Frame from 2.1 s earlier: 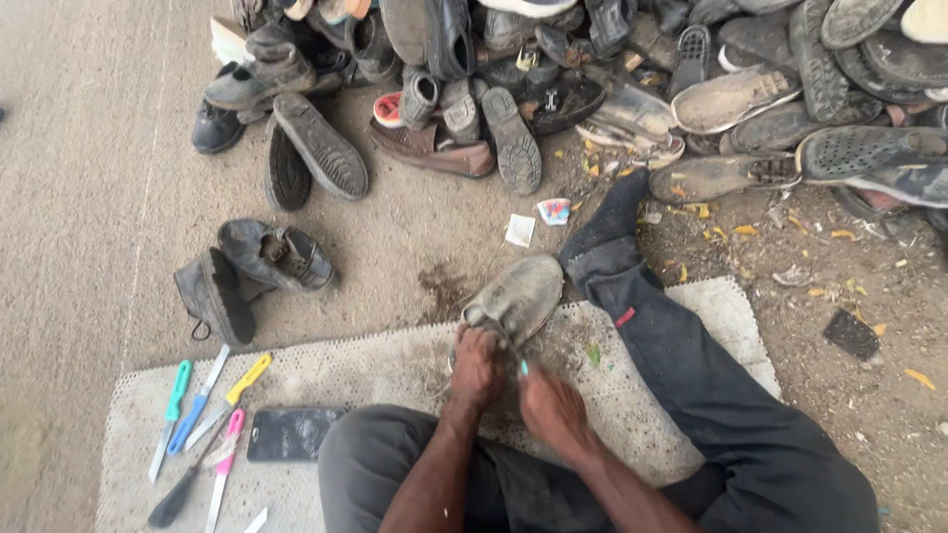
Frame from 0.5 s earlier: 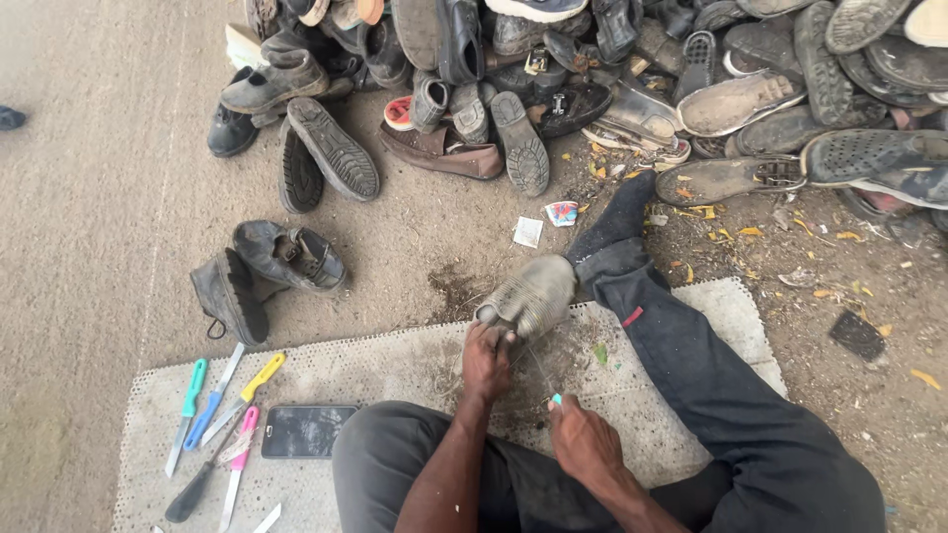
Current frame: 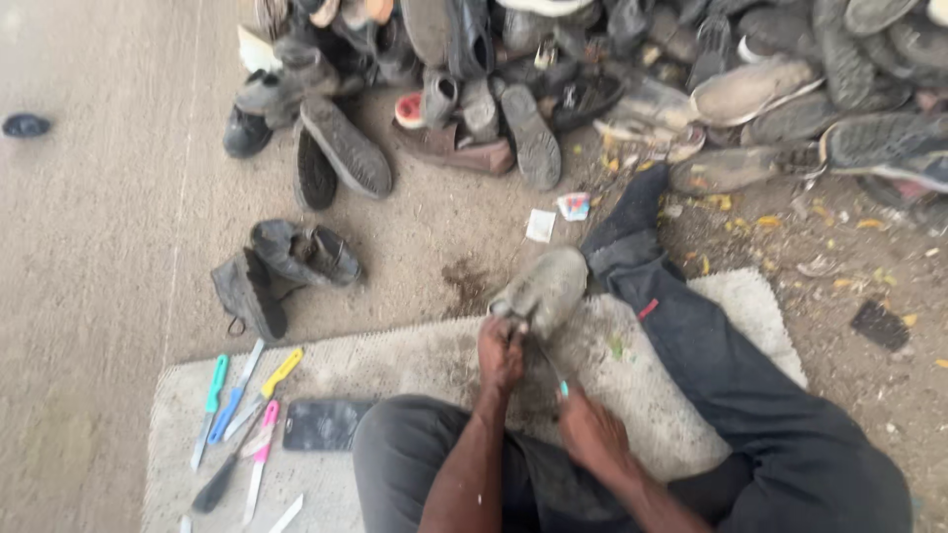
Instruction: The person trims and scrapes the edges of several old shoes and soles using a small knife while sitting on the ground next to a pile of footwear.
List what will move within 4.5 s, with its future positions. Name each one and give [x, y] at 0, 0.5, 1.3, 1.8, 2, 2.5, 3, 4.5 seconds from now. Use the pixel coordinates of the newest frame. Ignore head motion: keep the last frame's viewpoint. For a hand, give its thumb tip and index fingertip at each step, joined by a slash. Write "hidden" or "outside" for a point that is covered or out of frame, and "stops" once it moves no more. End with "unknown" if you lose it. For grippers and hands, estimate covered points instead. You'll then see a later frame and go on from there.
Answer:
dusty gray-beige shoe: [538, 299] [531, 302] [533, 306] [527, 302] [516, 293] [513, 297] [511, 298] [512, 306]
small knife with teal handle: [560, 383] [548, 363] [547, 391] [533, 406] [539, 387] [545, 383] [541, 377] [559, 389]
left hand: [521, 327]/[520, 327] [522, 327]/[517, 338] [518, 323]/[519, 337] [515, 319]/[518, 324] [514, 317]/[514, 319] [529, 351]/[530, 342] [531, 332]/[531, 334] [544, 381]/[537, 364]
right hand: [559, 394]/[567, 390] [549, 374]/[558, 379] [543, 396]/[547, 417] [526, 408]/[528, 419] [532, 396]/[532, 411] [544, 386]/[549, 408] [539, 384]/[538, 397] [548, 389]/[554, 408]

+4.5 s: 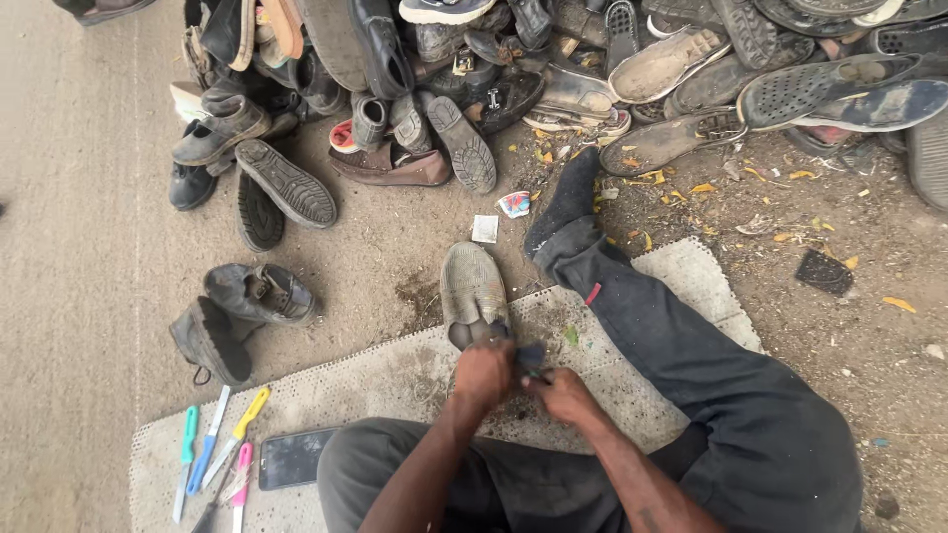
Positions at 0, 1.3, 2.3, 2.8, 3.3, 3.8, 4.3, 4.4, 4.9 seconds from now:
dusty gray-beige shoe: [476, 303] [484, 297] [477, 303] [463, 313] [464, 320] stops
small knife with teal handle: [536, 378] [535, 404] [545, 380] [549, 366] [551, 367] [542, 389] [529, 395] [527, 375] [524, 383]
left hand: [518, 373]/[509, 357] [509, 317]/[512, 326] [517, 371]/[520, 342] [533, 350]/[544, 335] [535, 333]/[533, 330] [524, 323]/[527, 318] [504, 311]/[509, 298] [502, 302]/[501, 297] [509, 310]/[502, 297]
right hand: [525, 379]/[534, 397] [529, 410]/[535, 427] [536, 386]/[545, 400] [541, 368]/[546, 384] [545, 377]/[551, 397] [537, 392]/[543, 411] [521, 391]/[524, 409] stops

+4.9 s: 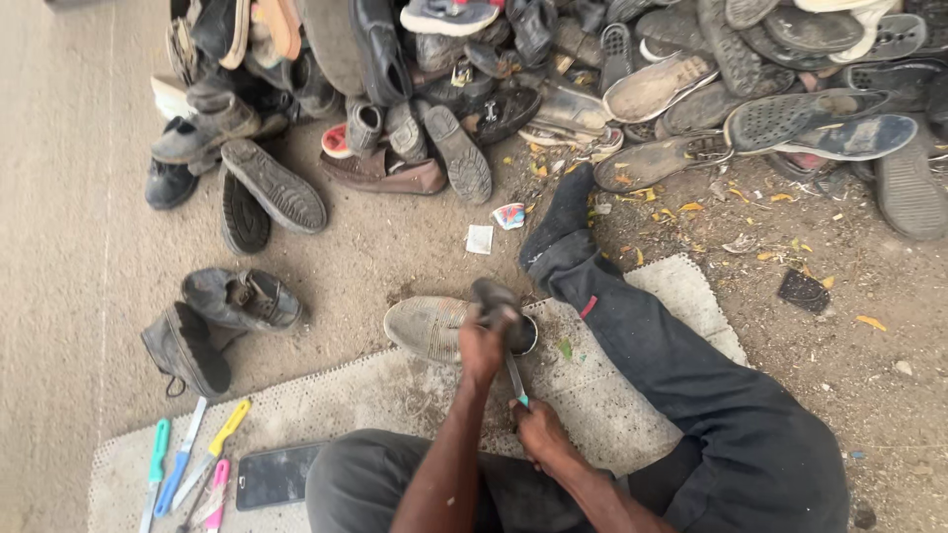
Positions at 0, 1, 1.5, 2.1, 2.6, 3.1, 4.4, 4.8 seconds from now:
dusty gray-beige shoe: [453, 329] [472, 356] [478, 364] [473, 360] [485, 362] [479, 351] stops
small knife with teal handle: [520, 392] [529, 357] [522, 369] [520, 414] [528, 394] [517, 386] [531, 380] [527, 381]
left hand: [506, 318]/[498, 306] [512, 341]/[501, 351] [502, 339]/[498, 353] [475, 325]/[477, 335] [514, 372]/[504, 351] [506, 362]/[497, 359] [505, 337]/[496, 347] [504, 332]/[501, 342]
right hand: [513, 400]/[513, 417] [522, 360]/[522, 378] [516, 379]/[519, 395] [515, 416]/[517, 420] [518, 400]/[527, 409] [515, 390]/[522, 403] [529, 390]/[540, 384] [526, 393]/[535, 394]

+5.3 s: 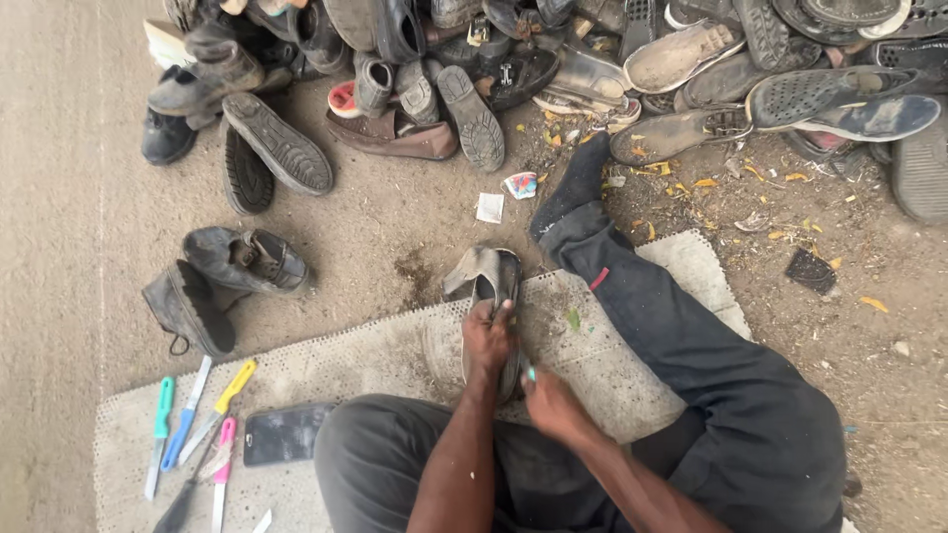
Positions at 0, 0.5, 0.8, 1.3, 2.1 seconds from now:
small knife with teal handle: [530, 370] [539, 383] [542, 386] [541, 392] [533, 382]
left hand: [510, 300]/[509, 311] [506, 288]/[499, 298] [540, 346]/[510, 358] [531, 326]/[516, 343] [513, 307]/[505, 331]
right hand: [530, 384]/[535, 391] [537, 390]/[543, 395] [539, 389]/[540, 396] [538, 404]/[542, 411] [531, 394]/[536, 410]

